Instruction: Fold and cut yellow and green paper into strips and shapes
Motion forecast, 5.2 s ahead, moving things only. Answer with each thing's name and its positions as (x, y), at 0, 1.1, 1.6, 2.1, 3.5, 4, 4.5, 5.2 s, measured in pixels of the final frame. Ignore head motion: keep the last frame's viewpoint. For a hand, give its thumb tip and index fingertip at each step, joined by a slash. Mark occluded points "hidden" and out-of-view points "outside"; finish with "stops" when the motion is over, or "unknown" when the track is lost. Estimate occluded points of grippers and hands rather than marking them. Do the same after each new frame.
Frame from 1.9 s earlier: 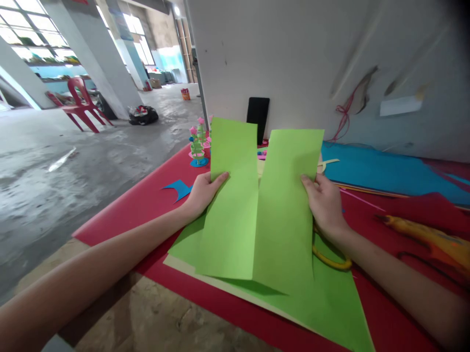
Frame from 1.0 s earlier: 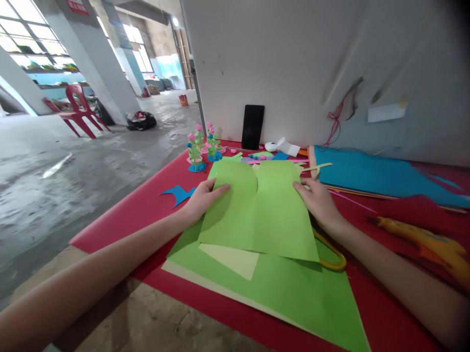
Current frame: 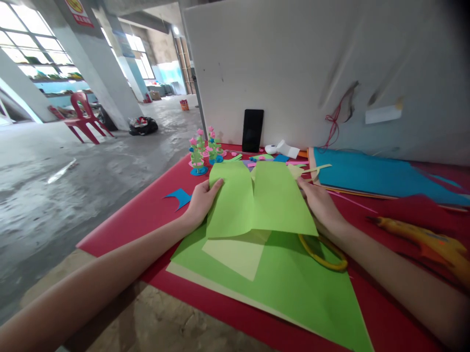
green paper half-sheet: (231, 198) (244, 206) (242, 207) (241, 207) hidden (286, 260) stops
green paper half-sheet: (280, 198) (297, 207) (299, 207) (303, 209) (273, 263) (224, 265) (239, 255) (253, 208)
left hand: (225, 181)/(225, 186) (231, 197)/(231, 201) (226, 193)/(228, 193) (224, 192)/(227, 191) (231, 199)/(227, 222) (240, 225)/(244, 211) (229, 255)/(233, 247) (305, 189)/(319, 174)
right hand: (298, 179)/(290, 185) (312, 201)/(307, 206) (318, 199)/(313, 206) (322, 198)/(317, 204) (279, 250)/(270, 240) (293, 221)/(286, 230) (313, 203)/(312, 200) (351, 205)/(348, 201)

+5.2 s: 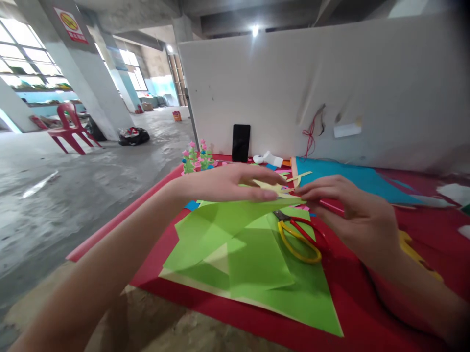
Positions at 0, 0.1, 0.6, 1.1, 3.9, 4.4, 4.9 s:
green paper half-sheet: (235, 210) (242, 212) (295, 181) (304, 188) (303, 184) (265, 210) (251, 236)
left hand: (271, 193)/(285, 181) (280, 223)/(305, 190) (317, 203)/(316, 182) (340, 215)/(325, 190) (331, 198)/(321, 193) (294, 178)/(289, 181) (299, 196)/(288, 200)
right hand: (308, 204)/(304, 201) (311, 208)/(308, 207) (367, 177)/(362, 154) (340, 201)/(337, 193) unknown

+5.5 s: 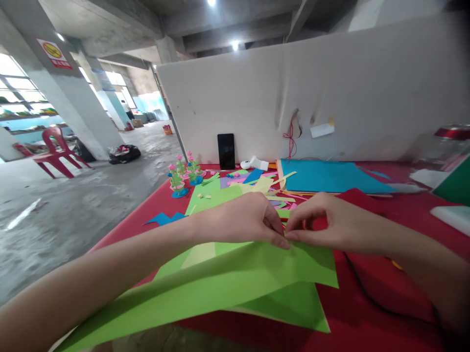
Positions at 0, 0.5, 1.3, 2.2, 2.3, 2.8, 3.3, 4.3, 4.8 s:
green paper half-sheet: (220, 277) (191, 282) (199, 281) (243, 250) (252, 254) (295, 255) (294, 246) (308, 255) (313, 235)
left hand: (295, 248)/(283, 248) (252, 247)/(242, 246) (260, 248)/(259, 252) (224, 240)/(218, 242) (234, 242)/(225, 246) (223, 241)/(218, 243) (216, 215)/(218, 217) (240, 224)/(243, 226) (229, 211)/(231, 213)
right hand: (288, 238)/(289, 248) (295, 217)/(294, 225) (266, 244)/(265, 253) (300, 232)/(295, 233) (290, 243)/(283, 244) (293, 240)/(319, 239) (288, 233)/(301, 245) unknown

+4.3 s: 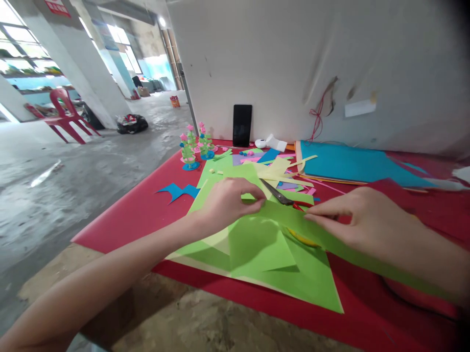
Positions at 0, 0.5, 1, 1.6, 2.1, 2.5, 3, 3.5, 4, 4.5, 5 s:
green paper half-sheet: (338, 240) (344, 220) (326, 221) (357, 243) (285, 211) (268, 198) (262, 200) (262, 207) (256, 210) (260, 213) (256, 206)
left hand: (259, 201)/(262, 203) (247, 187)/(249, 189) (258, 207)/(259, 208) (263, 224)/(266, 227) (224, 201)/(226, 204) (213, 190)/(213, 191) (209, 189)/(209, 188) (216, 196)/(215, 198) (217, 199)/(218, 201) (220, 200)/(222, 203) (217, 194)/(219, 196)

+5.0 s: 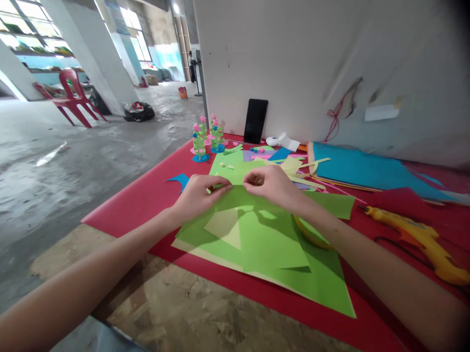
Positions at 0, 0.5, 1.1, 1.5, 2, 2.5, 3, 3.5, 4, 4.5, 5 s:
green paper half-sheet: (270, 203) (265, 187) (272, 165) (269, 188) (250, 201) (246, 201) (248, 197) (261, 193) (260, 202) (254, 212) (254, 214)
left hand: (231, 187)/(232, 190) (221, 175)/(220, 176) (211, 163)/(210, 164) (227, 183)/(229, 179) (235, 192)/(240, 188) (239, 199)/(242, 196) (231, 190)/(235, 189) (216, 174)/(218, 174) (229, 183)/(234, 176) (247, 214)/(255, 210) (246, 215)/(253, 213)
right hand: (247, 188)/(244, 190) (294, 182)/(294, 185) (368, 180)/(371, 183) (292, 180)/(285, 167) (250, 192)/(253, 198) (248, 196)/(253, 204) (255, 196)/(261, 207) (279, 194)/(282, 203) (269, 201)/(273, 209) (259, 212)/(268, 224) (258, 214)/(267, 227)

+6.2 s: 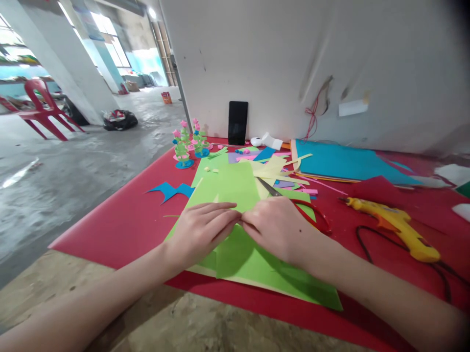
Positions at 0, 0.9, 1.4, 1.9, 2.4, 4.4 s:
green paper half-sheet: (241, 218) (245, 203) (244, 201) (244, 221) (244, 203) (241, 177)
left hand: (233, 221)/(240, 217) (205, 188)/(208, 186) (199, 181)/(204, 174) (236, 225)/(242, 220) (206, 188)/(209, 186) (191, 177)/(192, 173)
right hand: (245, 219)/(254, 231) (255, 204)/(267, 218) (255, 205)/(268, 219) (248, 219)/(260, 233) (257, 209)/(269, 223) (302, 165)/(301, 169)

